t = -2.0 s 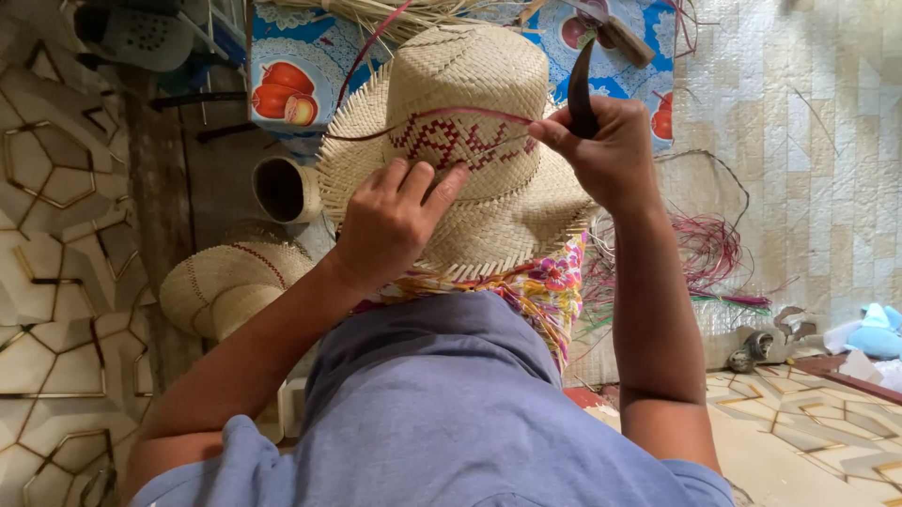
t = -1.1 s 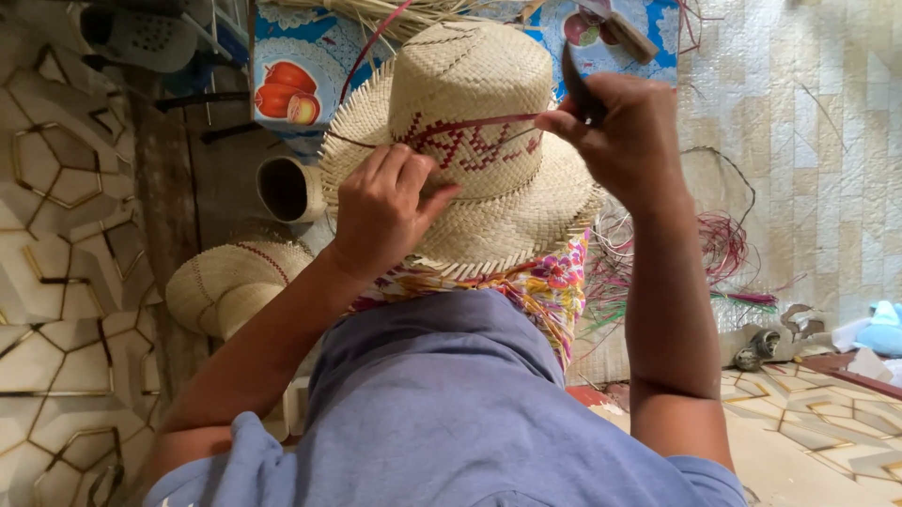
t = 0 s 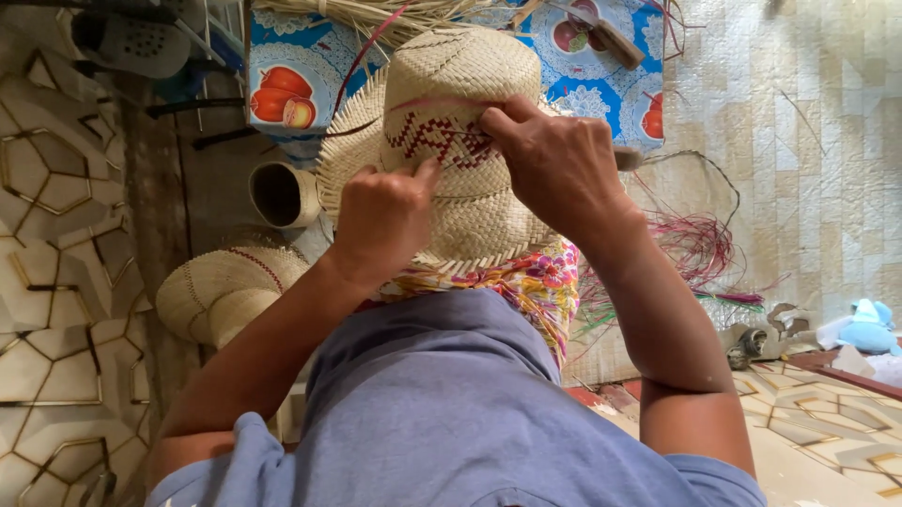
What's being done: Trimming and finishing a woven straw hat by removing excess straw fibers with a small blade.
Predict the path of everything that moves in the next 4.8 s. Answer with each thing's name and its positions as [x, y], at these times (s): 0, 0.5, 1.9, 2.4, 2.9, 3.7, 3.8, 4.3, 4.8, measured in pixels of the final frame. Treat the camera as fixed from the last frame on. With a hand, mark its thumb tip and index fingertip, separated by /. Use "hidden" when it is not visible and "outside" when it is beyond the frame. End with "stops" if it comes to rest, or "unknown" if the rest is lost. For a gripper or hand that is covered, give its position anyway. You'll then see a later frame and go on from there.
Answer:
small curved knife: [620, 159] [493, 133] [506, 121] stops
red straw strip: [416, 103] [323, 104] [391, 122] [413, 92] [368, 211] [386, 204] [369, 217] [367, 132] [367, 141]
left hand: [424, 192]/[434, 173] [379, 217]/[374, 216] [400, 157]/[392, 162] [449, 185]/[426, 180] [335, 235]/[313, 240] [377, 223]/[352, 223] [352, 234]/[338, 242] [457, 178]/[439, 181] [440, 200]/[422, 198]
right hand: [499, 141]/[491, 134] [471, 150]/[496, 130] [490, 144]/[504, 138] [493, 148]/[501, 145] stops

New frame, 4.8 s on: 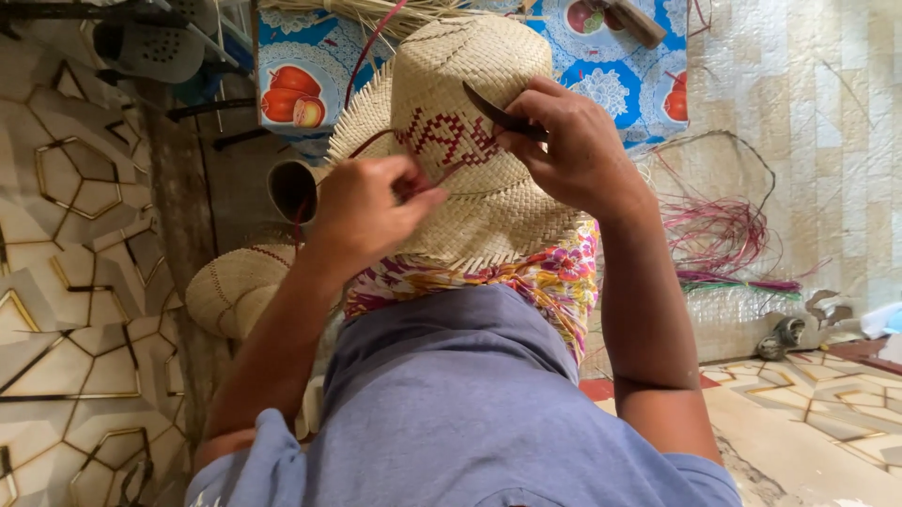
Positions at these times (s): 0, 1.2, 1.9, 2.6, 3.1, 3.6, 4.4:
small curved knife: [507, 120] [619, 156] [532, 171] [488, 179] [489, 176] [599, 187] outside
red straw strip: [369, 141] [345, 142] [343, 141] [339, 147] [341, 148] [300, 216] [598, 254]
left hand: [445, 198]/[427, 196] [439, 179]/[426, 186] [438, 178]/[425, 189] [461, 178]/[447, 177] [457, 176]/[451, 177] [466, 283]/[472, 288] [398, 275]/[391, 271]
right hand: [501, 137]/[505, 134] [607, 174]/[605, 186] [550, 183]/[530, 153] [520, 189]/[501, 168] [528, 202]/[497, 169] [572, 224]/[549, 173] [832, 239]/[849, 250]

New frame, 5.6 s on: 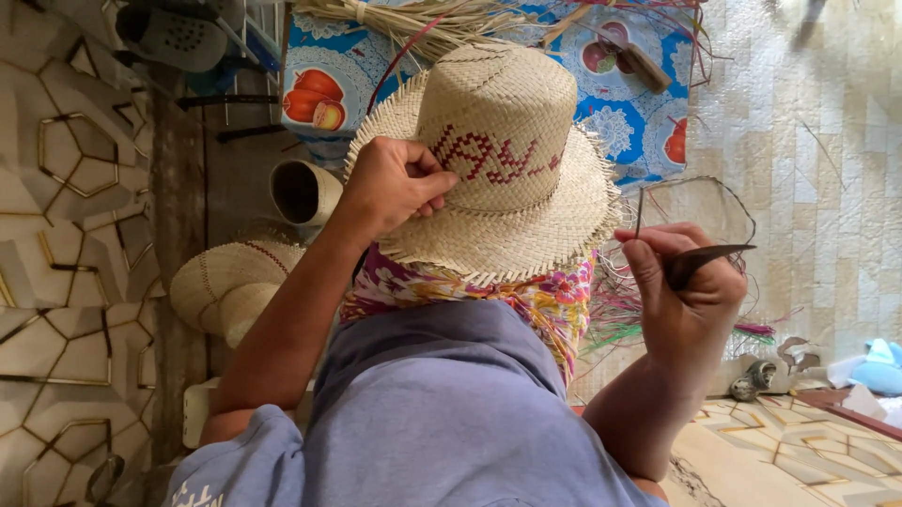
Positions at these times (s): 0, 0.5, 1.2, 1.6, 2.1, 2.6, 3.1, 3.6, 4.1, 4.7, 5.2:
small curved knife: [691, 262] [648, 246] [597, 246] [609, 256] [571, 270] [580, 268] [567, 267] [555, 263] [563, 266] stops
thin metal needle: [638, 211] [601, 191] [572, 197] [556, 201] [522, 218] [534, 218] [522, 218] [513, 214] [517, 226] [502, 219] [511, 230]
left hand: [453, 183]/[447, 188] [457, 184]/[443, 186] [483, 195]/[457, 198] [508, 203]/[493, 206] [495, 234]/[481, 236] [507, 247]/[491, 249] [505, 254]/[492, 254] [499, 256]/[485, 252] [503, 255]/[493, 255] [503, 256]/[480, 258] [498, 256]/[476, 258]
right hand: [624, 236]/[622, 237] [586, 229]/[582, 221] [547, 243]/[551, 226] [570, 243]/[570, 229] [551, 265]/[539, 251] [561, 263]/[560, 273] [549, 265]/[542, 252] [540, 262]/[535, 244] [535, 260]/[536, 264] [522, 260]/[534, 280] [527, 256]/[523, 244]

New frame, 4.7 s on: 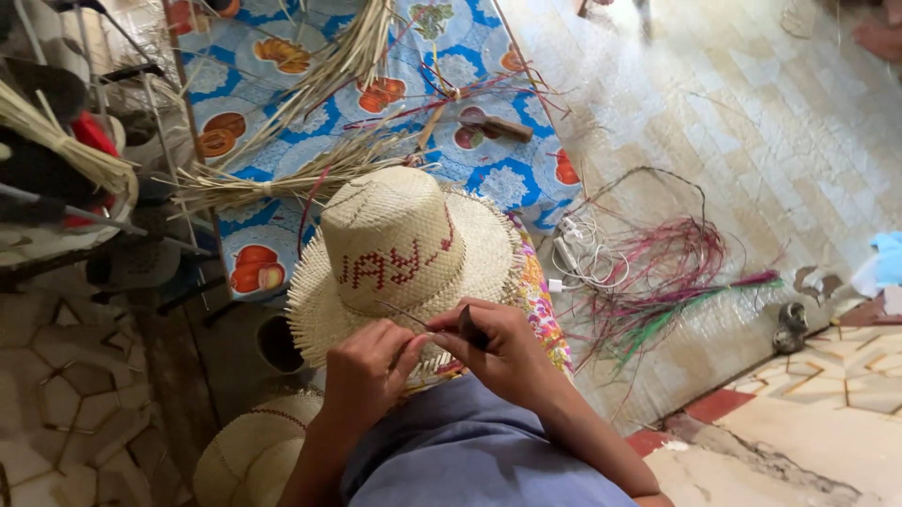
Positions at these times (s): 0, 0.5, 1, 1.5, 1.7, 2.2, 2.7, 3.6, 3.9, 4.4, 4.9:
small curved knife: [471, 327] [474, 325] [560, 277] [500, 264] [516, 263] [572, 276] [496, 275] [492, 289] [479, 299] [473, 309] [468, 312]
thin metal needle: [404, 313] [416, 318] [489, 228] [434, 249] [458, 230] [498, 230] [425, 294] [442, 289] [433, 298] [429, 306] [424, 315]
left hand: [426, 339]/[410, 348] [423, 341]/[407, 349] [419, 376]/[417, 328] [403, 359]/[415, 337] [395, 346]/[403, 342] [393, 354]/[402, 349] [378, 358]/[389, 346] [383, 255]/[391, 252] [374, 264]/[382, 259] [360, 274]/[360, 272] [373, 273]/[370, 269]
right hand: [434, 338]/[454, 349] [438, 333]/[432, 324] [500, 272]/[498, 259] [461, 279]/[455, 269] [477, 266]/[469, 255] [514, 275]/[510, 260] [458, 299]/[451, 285] [457, 302]/[453, 291] [445, 309]/[442, 296] [445, 321]/[438, 315] [437, 327]/[430, 318]

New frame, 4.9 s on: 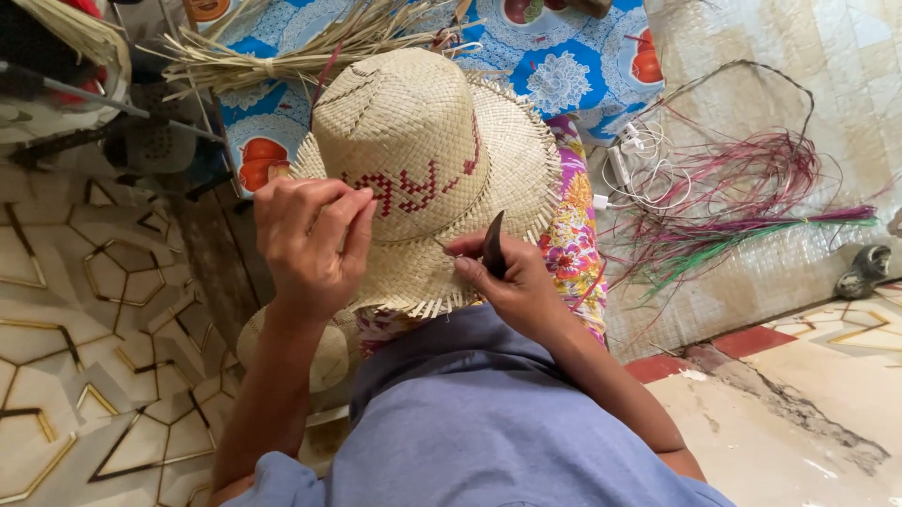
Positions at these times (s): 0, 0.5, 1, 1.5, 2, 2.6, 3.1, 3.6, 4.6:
woven straw hat with red lettering: [414, 175] [399, 183] [396, 185] [377, 192] [380, 191] [399, 181] [401, 179] [382, 190] [424, 166]
small curved knife: [493, 248] [494, 248] [495, 246] [568, 192] [631, 179] [703, 187] [677, 185] [643, 188] [779, 216]
thin metal needle: [441, 246] [437, 245] [440, 245] [462, 178] [511, 182] [566, 150] [566, 159] [535, 172] [642, 171]
left hand: [375, 198]/[372, 193] [378, 205]/[377, 204] [379, 209]/[379, 211] [381, 219]/[381, 221] [374, 223]/[374, 228] [378, 214]/[376, 221] [361, 218]/[361, 220] [414, 321]/[375, 266] [304, 212]/[296, 210]
right hand: [456, 262]/[448, 250] [454, 263]/[449, 252] [459, 266]/[456, 252] [498, 184]/[504, 185] [559, 172]/[583, 189] [620, 156]/[636, 166] [613, 159]/[612, 173] [584, 171]/[583, 183] [704, 177]/[699, 192]

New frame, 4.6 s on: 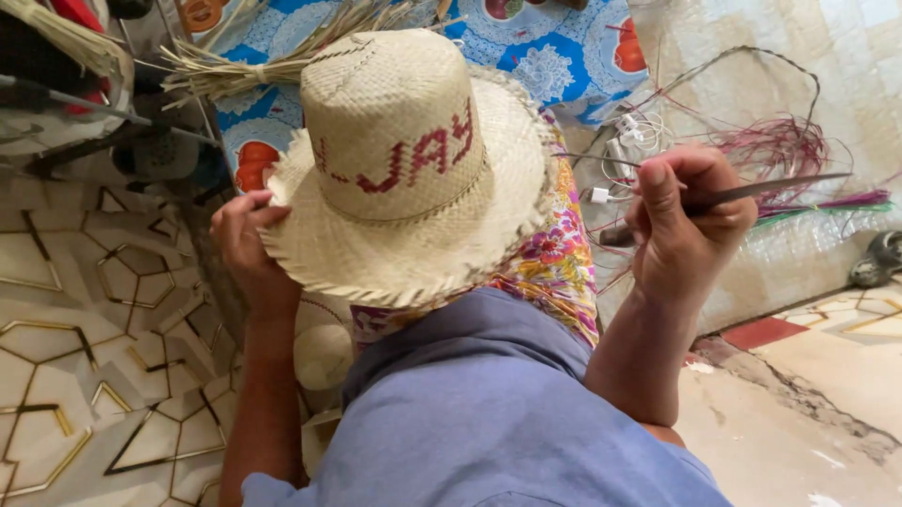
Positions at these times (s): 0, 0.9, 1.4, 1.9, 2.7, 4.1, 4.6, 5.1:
woven straw hat with red lettering: [403, 163] [407, 157] [403, 158] [390, 174] [380, 182] [378, 174] [382, 173] [375, 175]
small curved knife: [727, 196] [712, 204] [705, 203] [663, 198] [554, 161] [489, 172] [524, 171] [528, 171]
thin metal needle: [598, 158] [607, 164] [602, 163] [548, 166] [462, 173] [396, 192] [428, 180] [427, 183]
left hand: [288, 210]/[279, 208] [296, 197]/[295, 189] [275, 202]/[275, 198] [386, 269]/[391, 275] [376, 280]/[382, 278] [367, 207]/[367, 208] [365, 205]/[372, 206] [369, 219]/[367, 203]
right hand: [654, 161]/[654, 176] [650, 167]/[651, 184] [643, 170]/[641, 184] [596, 172]/[602, 185] [483, 158]/[494, 165] [433, 177]/[440, 191] [470, 167]/[476, 180] [471, 171]/[478, 186]

